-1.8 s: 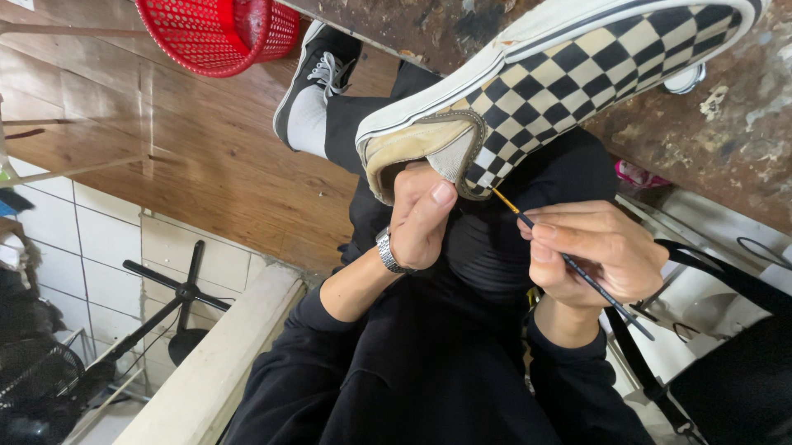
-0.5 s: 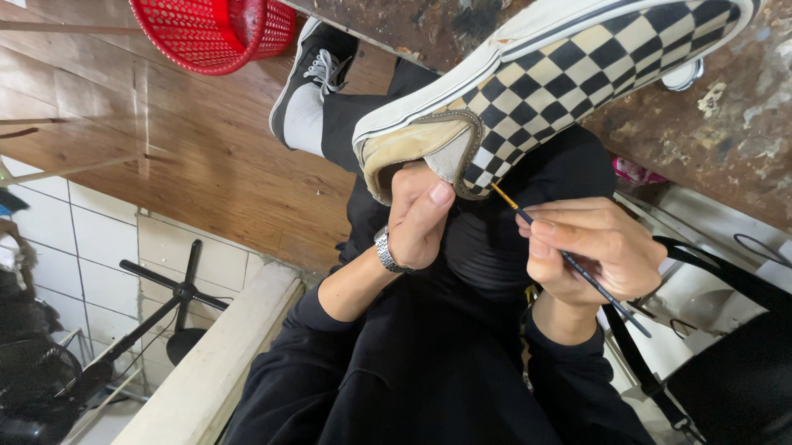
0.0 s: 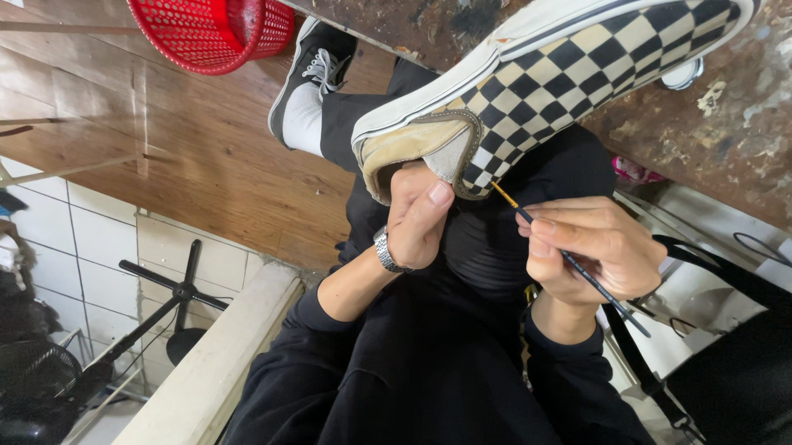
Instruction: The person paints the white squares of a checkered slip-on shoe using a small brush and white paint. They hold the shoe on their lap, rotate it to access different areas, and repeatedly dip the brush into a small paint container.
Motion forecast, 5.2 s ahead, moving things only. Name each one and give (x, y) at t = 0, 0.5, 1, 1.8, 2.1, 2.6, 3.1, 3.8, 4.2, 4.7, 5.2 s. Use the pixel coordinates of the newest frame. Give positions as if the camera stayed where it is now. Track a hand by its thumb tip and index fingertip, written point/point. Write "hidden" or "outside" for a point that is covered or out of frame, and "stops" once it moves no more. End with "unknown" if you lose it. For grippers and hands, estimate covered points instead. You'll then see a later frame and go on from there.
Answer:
left hand: (441, 186)/(422, 211) (442, 186)/(423, 211) (442, 186)/(423, 211) (443, 187)/(426, 213) (443, 187)/(424, 213) (443, 186)/(426, 213) (442, 187)/(425, 213) (442, 187)/(425, 213) (443, 186)/(426, 213) (443, 186)/(423, 209) (447, 184)/(445, 213)

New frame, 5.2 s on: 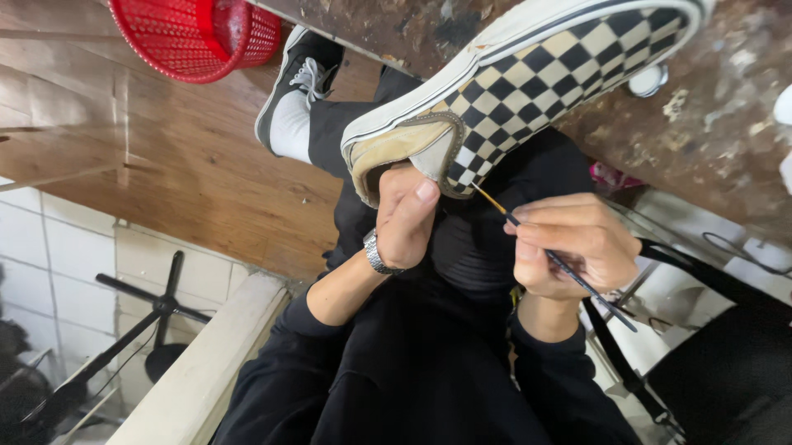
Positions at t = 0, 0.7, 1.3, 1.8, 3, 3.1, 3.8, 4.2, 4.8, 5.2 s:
checkered slip-on shoe: (520, 89) (506, 62) (500, 70) (502, 87) (506, 93) stops
thin dark-handled paintbrush with gold ferrule: (553, 257) (762, 149) (766, 150) (587, 244) (562, 238) stops
left hand: (433, 186)/(431, 214) (385, 129)/(473, 90) (388, 145)/(466, 107) (382, 164)/(465, 161) (426, 180)/(405, 203) stops
right hand: (512, 235)/(523, 232) (720, 114)/(705, 98) (709, 110)/(696, 99) (572, 240)/(597, 209) (538, 218)/(542, 206) (538, 213)/(540, 205) stops

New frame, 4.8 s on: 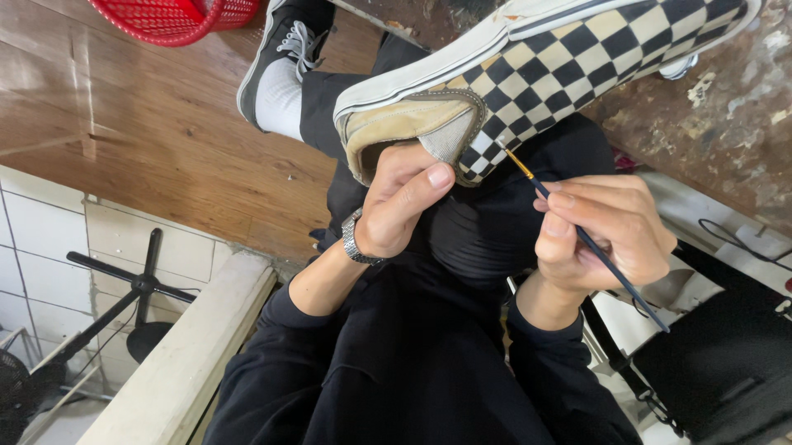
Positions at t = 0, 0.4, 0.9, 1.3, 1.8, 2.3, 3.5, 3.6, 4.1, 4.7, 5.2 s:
thin dark-handled paintbrush with gold ferrule: (585, 237) (584, 238) (585, 236) (585, 236) (585, 236) (586, 235) (588, 237) (587, 237) (587, 239) (744, 176) (731, 161)
right hand: (560, 207)/(555, 198) (557, 207)/(557, 198) (557, 207)/(556, 197) (559, 207)/(557, 196) (559, 205)/(556, 197) (560, 205)/(558, 194) (564, 206)/(559, 198) (558, 205)/(555, 197) (558, 206)/(552, 196) (738, 139)/(740, 123) (719, 114)/(707, 99)

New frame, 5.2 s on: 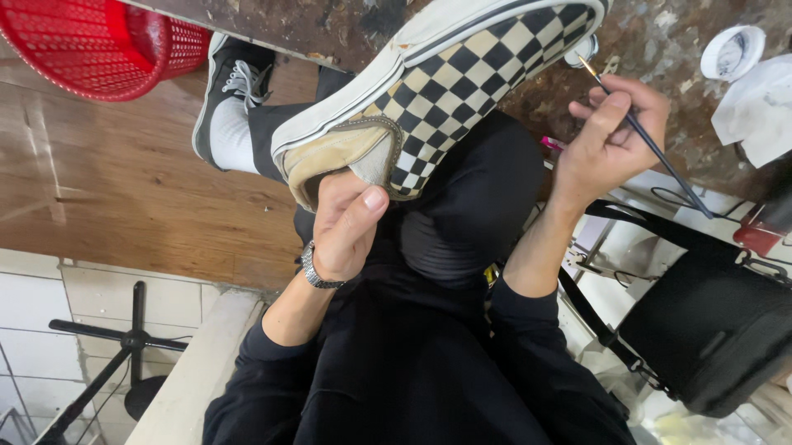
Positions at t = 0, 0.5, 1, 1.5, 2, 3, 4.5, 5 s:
thin dark-handled paintbrush with gold ferrule: (643, 135) (567, 221) (513, 253) stops
left hand: (378, 193)/(354, 214) (378, 190)/(362, 218) (389, 193)/(370, 219) stops
right hand: (624, 95)/(613, 82) (589, 227)/(573, 213) (494, 227)/(495, 223) (489, 230)/(490, 222) stops

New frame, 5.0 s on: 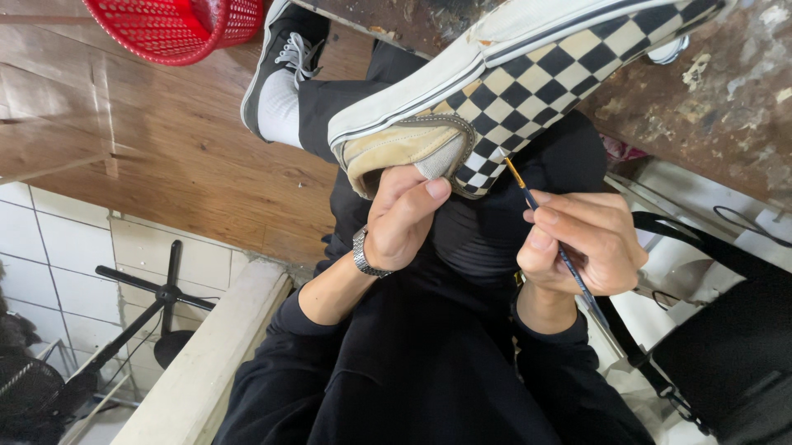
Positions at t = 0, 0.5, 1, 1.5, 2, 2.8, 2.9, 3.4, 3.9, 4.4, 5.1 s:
checkered slip-on shoe: (512, 89) (512, 89) (512, 88) (513, 87) (510, 74) (429, 168) (426, 179) (431, 227) (451, 217) stops
thin dark-handled paintbrush with gold ferrule: (563, 253) (563, 254) (564, 254) (564, 254) (644, 248) outside outside (726, 233) (663, 224) (655, 220) (654, 222)
left hand: (442, 181)/(418, 206) (443, 183)/(417, 206) (443, 182)/(414, 204) (443, 182)/(416, 204) (436, 171)/(422, 196) (355, 120)/(321, 180) (378, 128)/(333, 188) (497, 161)/(396, 197) (527, 154)/(445, 158) (530, 152)/(450, 157) (526, 152)/(456, 174)
right hand: (545, 225)/(545, 216) (545, 225)/(542, 217) (546, 227)/(546, 219) (545, 224)/(543, 216) (663, 246)/(643, 226) (749, 73)/(724, 57) (751, 72)/(727, 55) (711, 221)/(666, 217) (614, 215)/(586, 210) (598, 211)/(579, 210) (594, 212)/(577, 209)

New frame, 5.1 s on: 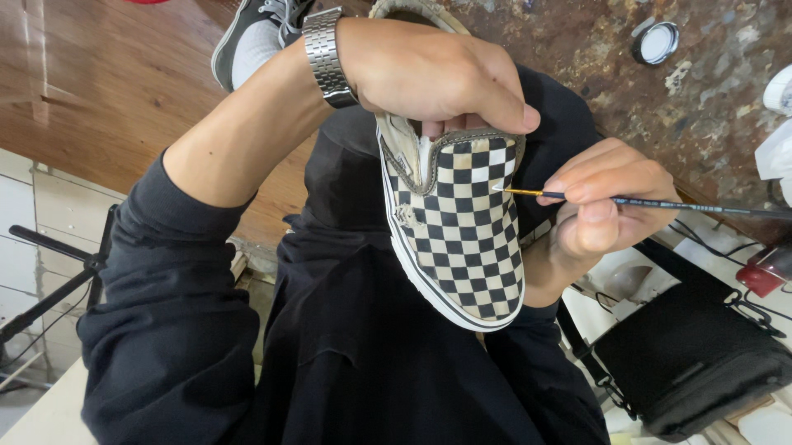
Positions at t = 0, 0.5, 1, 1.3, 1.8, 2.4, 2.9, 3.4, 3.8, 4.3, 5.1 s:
checkered slip-on shoe: (454, 176) (455, 175) (455, 176) (455, 176) (469, 178) (502, 166) (502, 163) (512, 157) (483, 163) stops
thin dark-handled paintbrush with gold ferrule: (646, 203) (647, 203) (649, 202) (650, 201) (779, 129) outside (746, 207) (694, 230) (688, 241) (685, 244) (683, 246)
left hand: (538, 122)/(466, 137) (537, 123)/(460, 118) (540, 125)/(462, 115) (539, 124)/(460, 118) (553, 125)/(449, 120) (681, 96)/(507, 99) (719, 54)/(658, 81) (680, 76)/(526, 82) (561, 100)/(679, 55) (534, 102)/(671, 63) (558, 102)/(681, 51)
right hand: (592, 190)/(573, 188) (590, 190)/(571, 189) (592, 188)/(573, 186) (594, 187)/(575, 186) (748, 105)/(765, 89) (741, 60)/(716, 58) (701, 178)/(673, 187) (654, 218)/(627, 201) (638, 224)/(615, 218) (627, 221)/(610, 219) (626, 220)/(609, 218)

